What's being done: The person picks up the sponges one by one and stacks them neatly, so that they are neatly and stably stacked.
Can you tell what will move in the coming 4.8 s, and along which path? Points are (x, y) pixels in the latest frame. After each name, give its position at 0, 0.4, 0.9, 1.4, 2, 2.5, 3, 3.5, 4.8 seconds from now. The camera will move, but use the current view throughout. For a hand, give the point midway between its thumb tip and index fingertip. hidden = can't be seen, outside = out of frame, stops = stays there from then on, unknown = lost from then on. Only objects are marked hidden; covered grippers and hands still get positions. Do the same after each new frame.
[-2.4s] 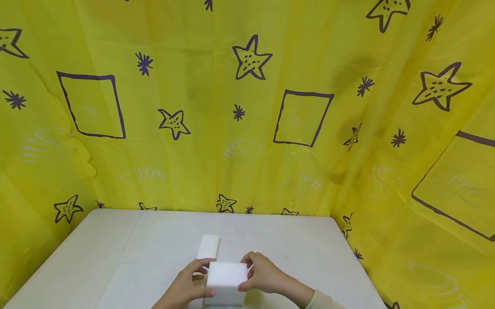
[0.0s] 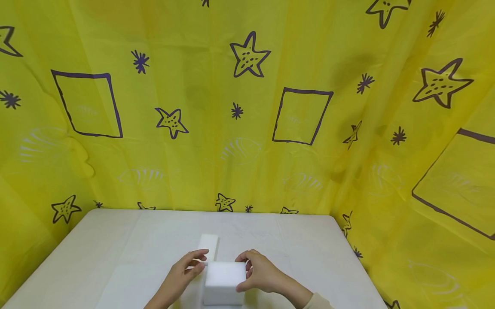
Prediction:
left hand: (210, 258) (204, 247) (208, 250) (207, 253) (208, 253) (208, 253) (206, 254) (204, 250) (213, 255)

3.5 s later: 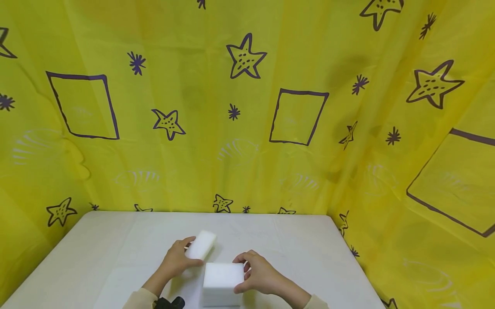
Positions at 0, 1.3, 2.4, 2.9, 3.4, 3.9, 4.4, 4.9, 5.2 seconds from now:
white rectangular sponge: (201, 246) (211, 251) (222, 264) (225, 269) stops
left hand: (201, 252) (211, 256) (219, 269) (220, 274) stops

